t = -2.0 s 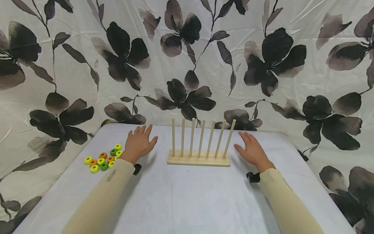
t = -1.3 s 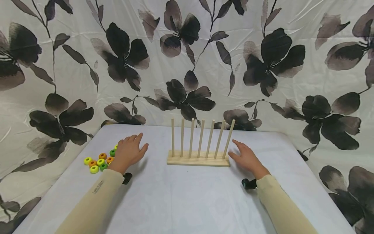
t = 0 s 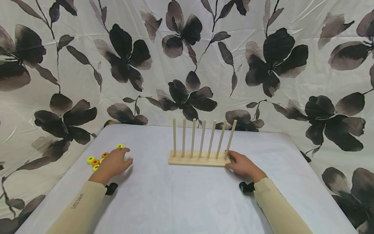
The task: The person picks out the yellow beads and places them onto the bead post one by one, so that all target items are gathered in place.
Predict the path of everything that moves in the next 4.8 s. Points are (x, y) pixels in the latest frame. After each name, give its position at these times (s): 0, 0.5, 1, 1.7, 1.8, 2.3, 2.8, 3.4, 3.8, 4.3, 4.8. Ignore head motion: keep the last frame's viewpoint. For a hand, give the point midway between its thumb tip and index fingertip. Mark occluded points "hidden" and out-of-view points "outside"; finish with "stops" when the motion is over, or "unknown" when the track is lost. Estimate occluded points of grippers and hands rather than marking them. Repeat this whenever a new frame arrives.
yellow bead: hidden (123, 162) (123, 163) (129, 160) (131, 159) (136, 155) (145, 151) (152, 144) (156, 139) (159, 131) (167, 123)
left hand: (127, 155) (121, 162) (118, 165) (126, 160) (128, 159) (135, 155) (142, 149) (149, 143) (153, 139) (157, 131) (164, 123)

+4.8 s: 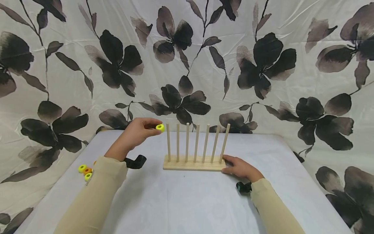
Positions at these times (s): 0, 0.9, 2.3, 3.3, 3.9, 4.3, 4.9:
yellow bead: (160, 128) (180, 121) (209, 122) (223, 121) (229, 122) (229, 123) (220, 162)
left hand: (157, 128) (177, 121) (204, 122) (218, 121) (223, 121) (224, 122) (221, 120)

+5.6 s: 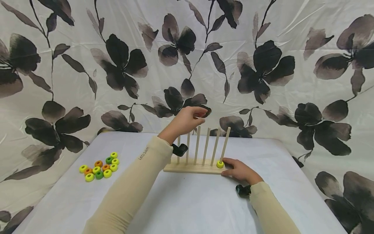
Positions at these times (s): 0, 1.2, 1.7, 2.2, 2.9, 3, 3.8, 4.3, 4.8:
left hand: (201, 116) (165, 122) (153, 126) (141, 133) (129, 144) (128, 146) (121, 157) (117, 161) (113, 165)

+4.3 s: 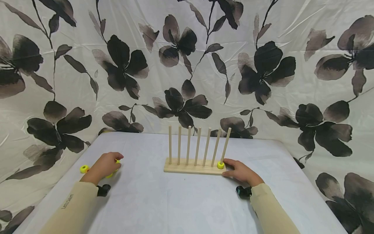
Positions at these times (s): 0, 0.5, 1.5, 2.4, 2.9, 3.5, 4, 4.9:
yellow bead: hidden hidden (118, 166) (129, 158) (137, 156) (147, 154) (154, 152) (162, 147)
left hand: (118, 162) (114, 165) (113, 167) (127, 157) (135, 154) (144, 153) (150, 152) (158, 146)

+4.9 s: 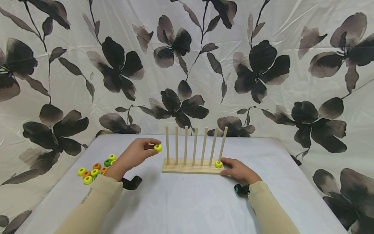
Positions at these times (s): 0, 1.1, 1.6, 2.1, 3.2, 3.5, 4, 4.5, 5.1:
yellow bead: (158, 148) (170, 136) (178, 130) (184, 124) (199, 121) (203, 121) (210, 122) (219, 122) (226, 124)
left hand: (155, 147) (167, 136) (175, 130) (181, 125) (195, 121) (198, 121) (206, 122) (214, 122) (220, 123)

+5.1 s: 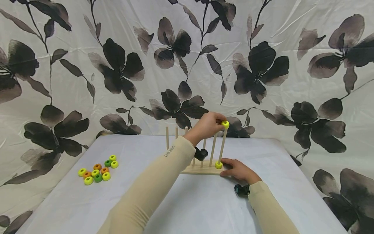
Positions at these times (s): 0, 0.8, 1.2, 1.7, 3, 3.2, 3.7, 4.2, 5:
yellow bead: (226, 125) (227, 127) (227, 128) (219, 161) stops
left hand: (220, 124) (222, 126) (221, 128) (219, 124) (183, 116) (176, 117) (160, 121) (147, 128) (131, 140)

